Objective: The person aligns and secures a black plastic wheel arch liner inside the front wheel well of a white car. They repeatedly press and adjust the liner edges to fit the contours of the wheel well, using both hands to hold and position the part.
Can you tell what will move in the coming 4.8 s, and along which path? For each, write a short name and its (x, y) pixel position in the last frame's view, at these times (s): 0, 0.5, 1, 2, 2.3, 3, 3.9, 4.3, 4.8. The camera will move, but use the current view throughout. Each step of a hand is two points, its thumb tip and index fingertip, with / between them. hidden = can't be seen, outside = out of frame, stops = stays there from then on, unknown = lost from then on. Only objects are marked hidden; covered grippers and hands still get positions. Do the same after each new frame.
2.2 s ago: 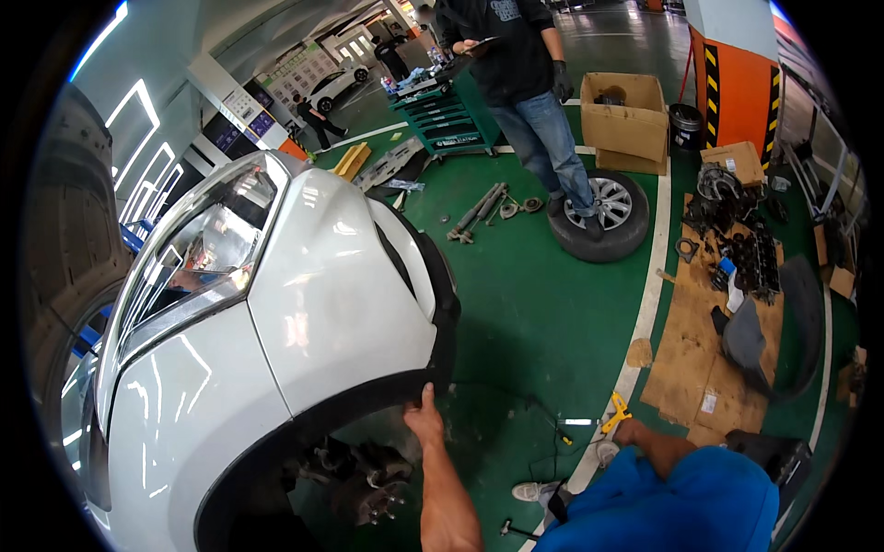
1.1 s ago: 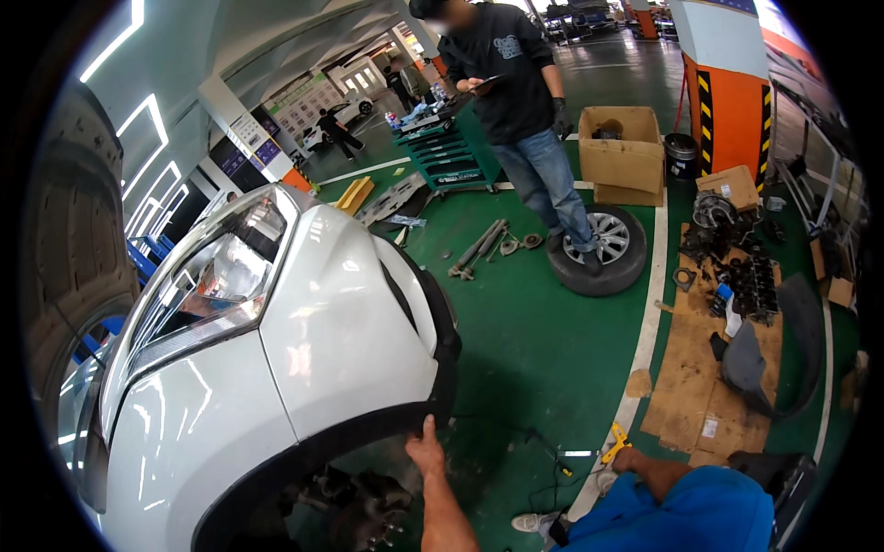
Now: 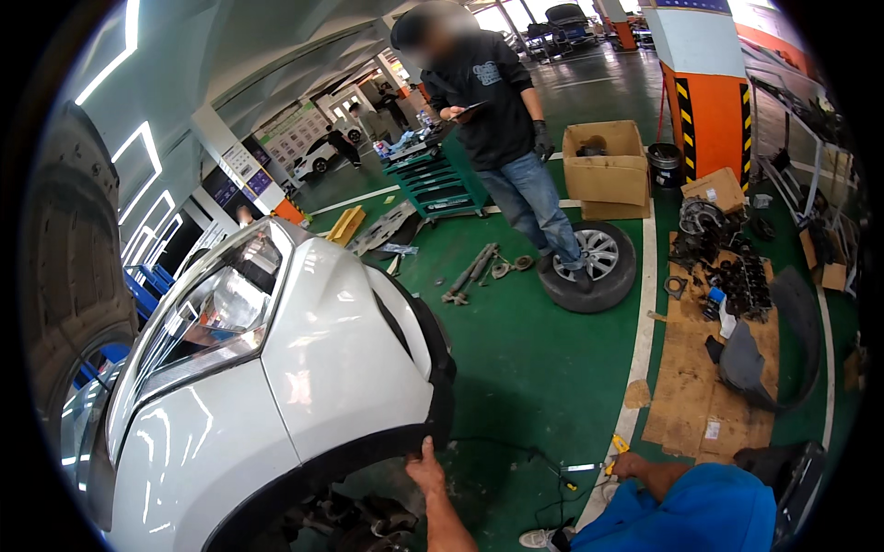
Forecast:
right hand: (624, 477)/(621, 473) (615, 477)/(619, 475) (618, 476)/(619, 475) (628, 466)/(631, 463) (604, 463)/(609, 464) outside (538, 470)/(540, 456) (635, 466)/(642, 465) (616, 471)/(626, 471)

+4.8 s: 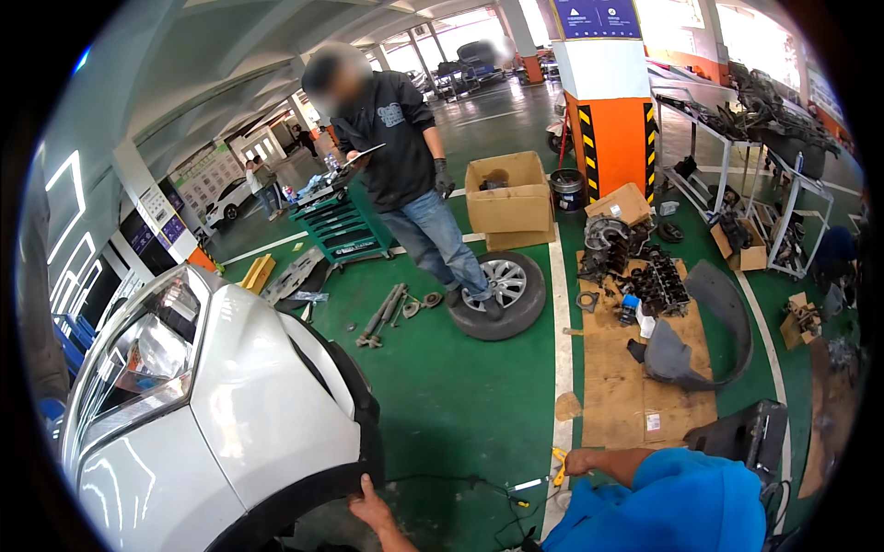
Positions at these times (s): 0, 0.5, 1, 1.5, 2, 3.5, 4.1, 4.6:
right hand: (565, 477)/(576, 475) (580, 477)/(592, 475) (574, 477)/(582, 477) (572, 479)/(581, 480) (575, 483)/(582, 482) (572, 476)/(577, 474) (577, 480)/(583, 472) (523, 475)/(529, 470)

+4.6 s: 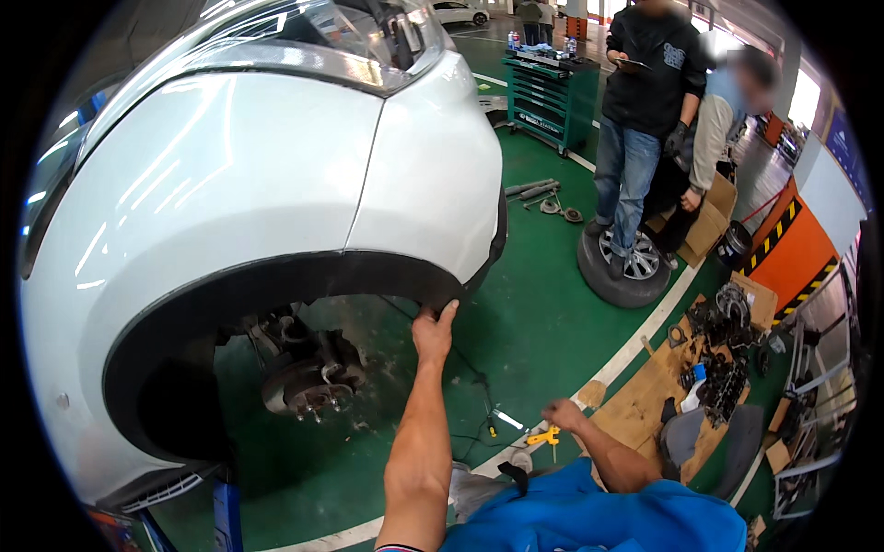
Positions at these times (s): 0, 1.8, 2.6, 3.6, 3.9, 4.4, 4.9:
black plastic wheel arch liner: (425, 302) (400, 258) (402, 254) (407, 253) (427, 283) (434, 304) (430, 303)
right hand: (541, 412)/(547, 413) (461, 301)/(472, 295) (461, 301)/(473, 296) (464, 301)/(474, 297) (462, 303)/(468, 299) (459, 307)/(473, 306) (543, 415)/(552, 415)

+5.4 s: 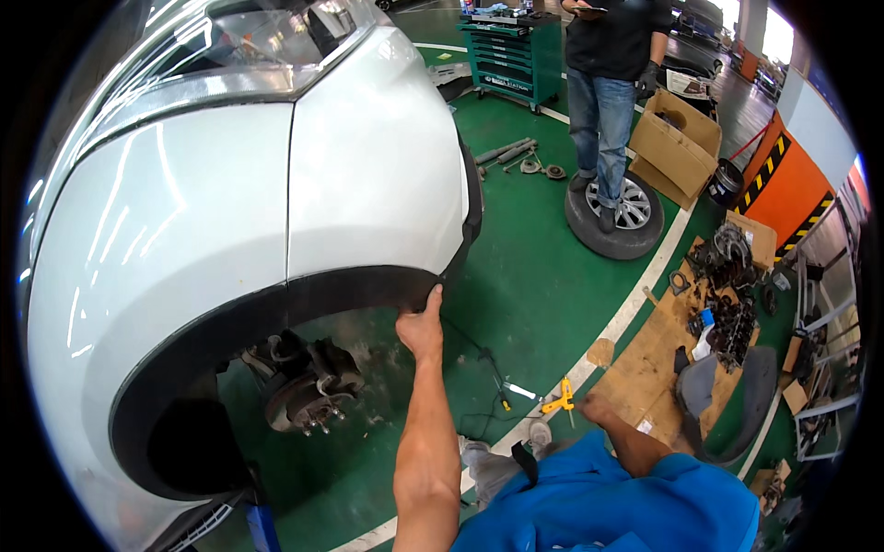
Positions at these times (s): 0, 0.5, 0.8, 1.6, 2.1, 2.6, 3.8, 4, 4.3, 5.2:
left hand: (436, 288)/(421, 291) (443, 287)/(426, 293) (446, 289)/(430, 295) (442, 287)/(428, 293) (439, 289)/(426, 291) (437, 297)/(426, 303) (435, 294)/(426, 298) (435, 293)/(432, 302) (431, 297)/(428, 295) (437, 309)/(435, 287)
right hand: (576, 406)/(582, 408) (467, 326)/(451, 290) (464, 329)/(443, 293) (536, 396)/(535, 386) (512, 349)/(512, 344) (435, 300)/(441, 296) (436, 306)/(442, 292) (428, 320)/(440, 287) (422, 324)/(437, 289) (428, 315)/(447, 284)

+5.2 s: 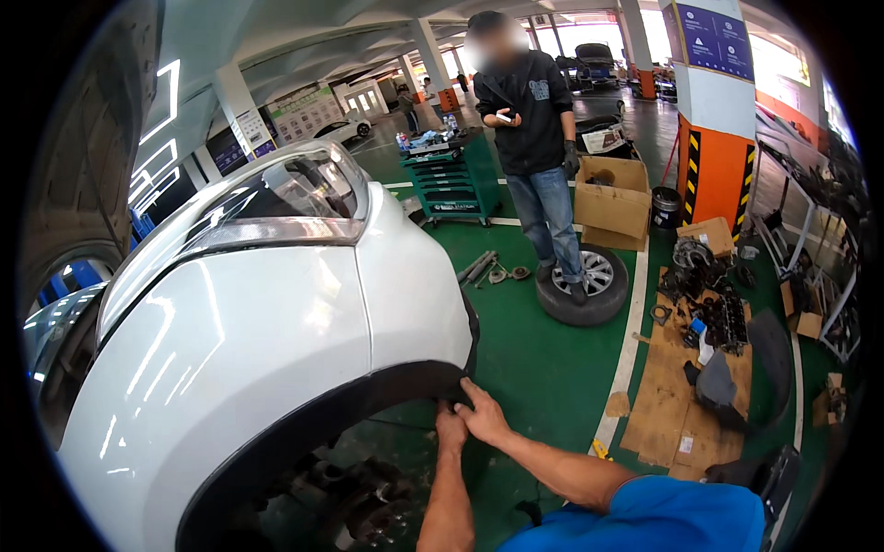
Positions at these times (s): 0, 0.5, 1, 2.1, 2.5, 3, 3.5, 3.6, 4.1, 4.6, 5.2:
black plastic wheel arch liner: (445, 399) (446, 398) (441, 395) (444, 394) (445, 394) (443, 397) (445, 393) (439, 392) (436, 386) (437, 382) (442, 382)

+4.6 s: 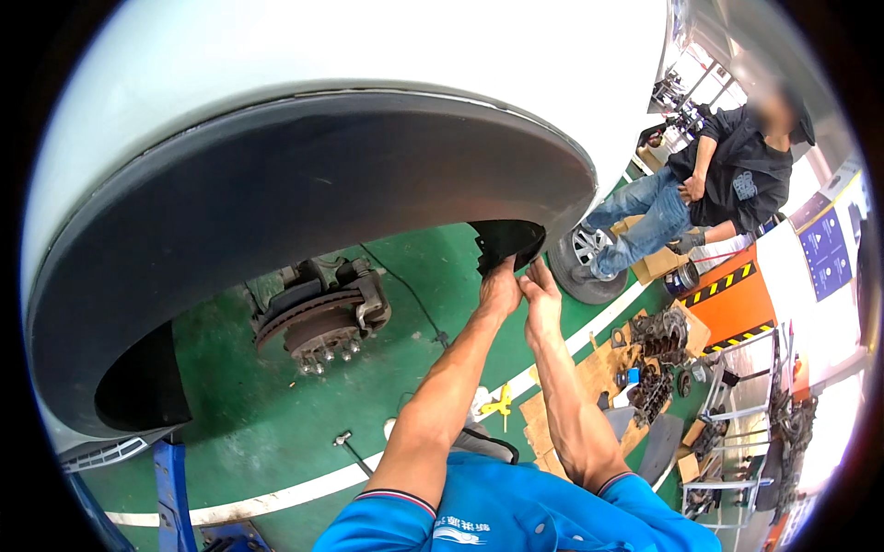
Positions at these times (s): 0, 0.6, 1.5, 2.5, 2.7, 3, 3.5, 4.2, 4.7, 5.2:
left hand: (518, 273)/(513, 248) (518, 273)/(515, 250) (520, 266)/(517, 250) (520, 272)/(514, 250) (519, 272)/(513, 249) (527, 271)/(516, 249) (538, 265)/(514, 248) stops
right hand: (524, 281)/(538, 256) (524, 282)/(539, 257) (524, 281)/(539, 259) (523, 280)/(539, 259) (523, 280)/(539, 259) (532, 274)/(538, 257) (562, 266)/(545, 258) (566, 266)/(550, 259) (562, 273)/(549, 267) (532, 455)/(529, 463)

